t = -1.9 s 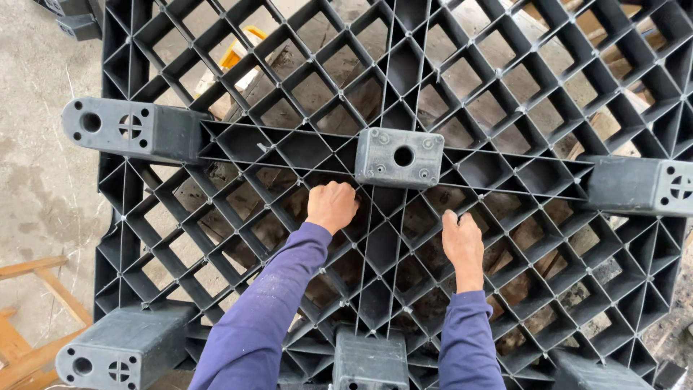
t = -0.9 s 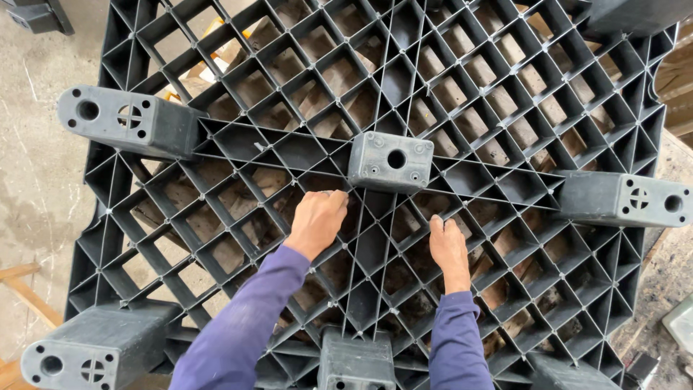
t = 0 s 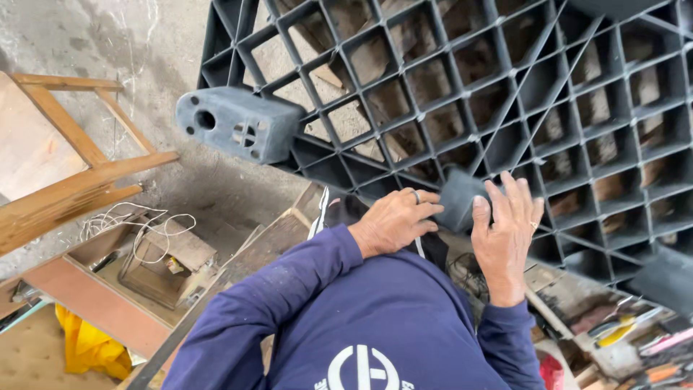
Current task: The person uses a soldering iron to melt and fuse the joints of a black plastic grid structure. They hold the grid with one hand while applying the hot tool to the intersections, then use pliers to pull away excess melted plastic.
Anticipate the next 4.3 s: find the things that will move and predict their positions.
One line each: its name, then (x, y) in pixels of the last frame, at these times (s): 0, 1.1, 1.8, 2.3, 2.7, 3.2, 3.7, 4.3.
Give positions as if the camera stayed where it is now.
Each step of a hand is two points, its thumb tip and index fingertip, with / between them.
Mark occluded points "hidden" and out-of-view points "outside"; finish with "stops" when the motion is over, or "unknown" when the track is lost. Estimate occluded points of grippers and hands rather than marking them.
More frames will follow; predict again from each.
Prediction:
black plastic grid pallet: (476, 119) (461, 127) (393, 91) stops
thin black plastic strip: hidden hidden (375, 288) (459, 319) (525, 358) (504, 353) hidden hidden
left hand: (434, 230)/(439, 210) (335, 158)/(349, 171) (378, 264)/(383, 259) (459, 299)/(464, 292) (489, 268)/(487, 259) (500, 295)/(493, 279) (520, 364)/(532, 349) (497, 292)/(502, 286)
right hand: (479, 201)/(493, 182) (437, 187)/(472, 167) (379, 279)/(389, 268) (465, 315)/(475, 304) (522, 348)/(527, 334) (503, 345)/(505, 331) outside outside

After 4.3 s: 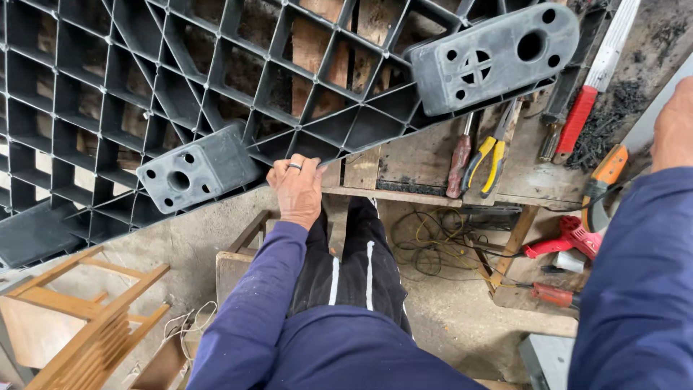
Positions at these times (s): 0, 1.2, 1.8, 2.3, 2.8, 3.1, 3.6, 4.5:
green-handled soldering iron: hidden (193, 260) (154, 252) (137, 251) (166, 246) (178, 241) (138, 258) (143, 253)
left hand: (324, 171)/(320, 162) (135, 152)/(106, 126) (139, 145)/(122, 123) (143, 138)/(128, 119) (134, 138)/(126, 120) (132, 138)/(128, 121) (140, 137)/(131, 120) (140, 135)/(131, 118)
right hand: (658, 96)/(674, 92) (209, 279)/(227, 254) (165, 272)/(190, 244) (152, 272)/(171, 244) (178, 268)/(191, 234) (191, 265)/(204, 235) (152, 277)/(167, 248) (159, 273)/(169, 241)

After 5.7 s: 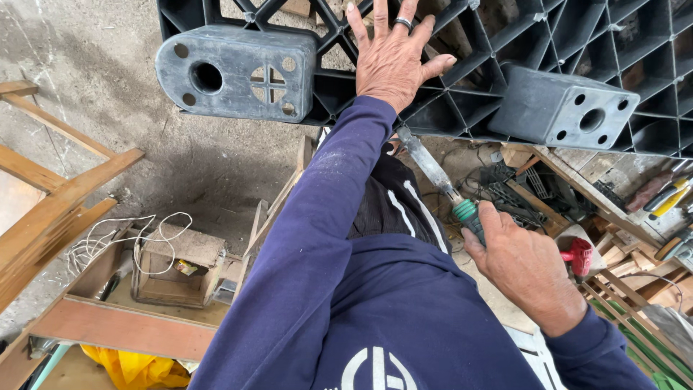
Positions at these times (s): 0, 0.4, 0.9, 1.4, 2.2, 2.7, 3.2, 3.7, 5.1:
green-handled soldering iron: (462, 208) (463, 210) (465, 212) (466, 209) (460, 214) (460, 212) (466, 229) (446, 232) (451, 235)
left hand: (453, 59)/(427, 18) (454, 59)/(429, 21) (453, 61)/(428, 24) (453, 62)/(428, 25) (453, 62)/(428, 24) (450, 60)/(426, 21) (453, 58)/(433, 11) (341, 126)/(341, 101) (345, 150)/(353, 116)
right hand: (464, 235)/(486, 211) (469, 235)/(486, 213) (469, 236)/(487, 215) (471, 234)/(485, 216) (462, 238)/(479, 215) (462, 234)/(476, 216) (468, 257)/(469, 234) (462, 246)/(436, 244) (466, 252)/(440, 245)

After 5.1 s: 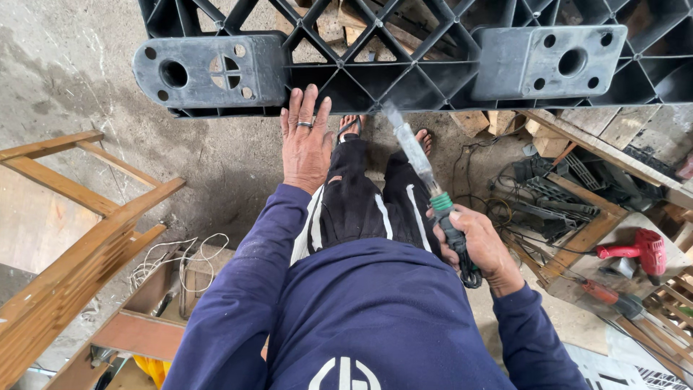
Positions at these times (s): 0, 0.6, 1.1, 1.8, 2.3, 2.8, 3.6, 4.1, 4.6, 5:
green-handled soldering iron: (440, 202) (439, 197) (432, 174) (419, 168) (417, 167) (439, 173) (446, 179) (430, 183) (433, 178) (436, 180)
left hand: (331, 135)/(330, 100) (334, 133)/(330, 96) (360, 49)/(359, 21) (389, 30)/outside stops
right hand: (455, 216)/(431, 215) (436, 228)/(455, 187) (433, 208)/(445, 169) (416, 201)/(438, 163) (414, 202)/(434, 161) (437, 202)/(447, 169) (444, 207)/(448, 186) (447, 195)/(438, 215) (446, 191)/(437, 208) (450, 194)/(439, 206)

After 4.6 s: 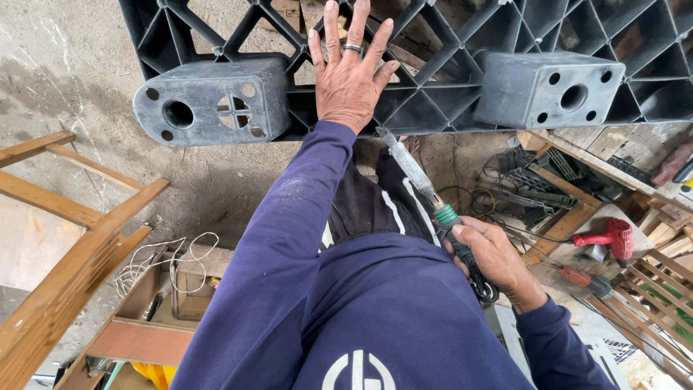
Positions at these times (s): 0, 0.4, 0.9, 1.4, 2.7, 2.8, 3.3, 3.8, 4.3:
green-handled soldering iron: (444, 214) (445, 215) (448, 217) (451, 207) (430, 222) (429, 223) (449, 230) (468, 197) (463, 208)
right hand: (458, 229)/(447, 244) (460, 230)/(449, 241) (446, 253)/(463, 207) (460, 248)/(463, 199) (445, 242)/(427, 231) (441, 242)/(425, 228) (454, 253)/(458, 219) (480, 224)/(482, 186) (473, 237)/(473, 198)

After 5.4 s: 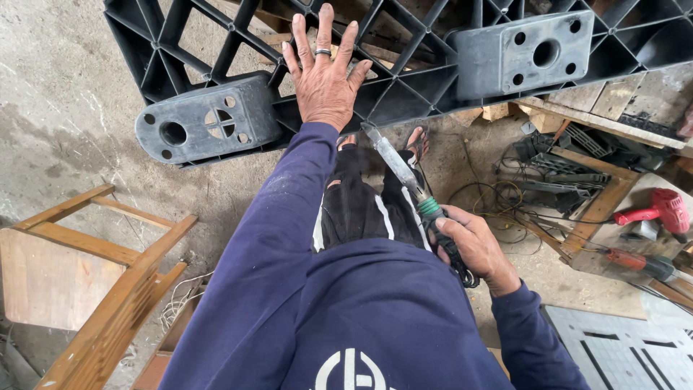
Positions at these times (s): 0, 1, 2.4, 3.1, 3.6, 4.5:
green-handled soldering iron: (428, 207) (522, 241) (530, 209) (535, 219) (517, 219) (497, 200)
left hand: (370, 61)/(356, 25) (476, 172)/(484, 150) (537, 109)/(533, 100) (564, 108)/(560, 99) (558, 119)/(575, 102) (566, 120)/(567, 116)
right hand: (441, 222)/(426, 213) (517, 268)/(512, 247) (531, 231)/(518, 208) (535, 239)/(523, 217) (510, 244)/(507, 218) (502, 223)/(487, 197)

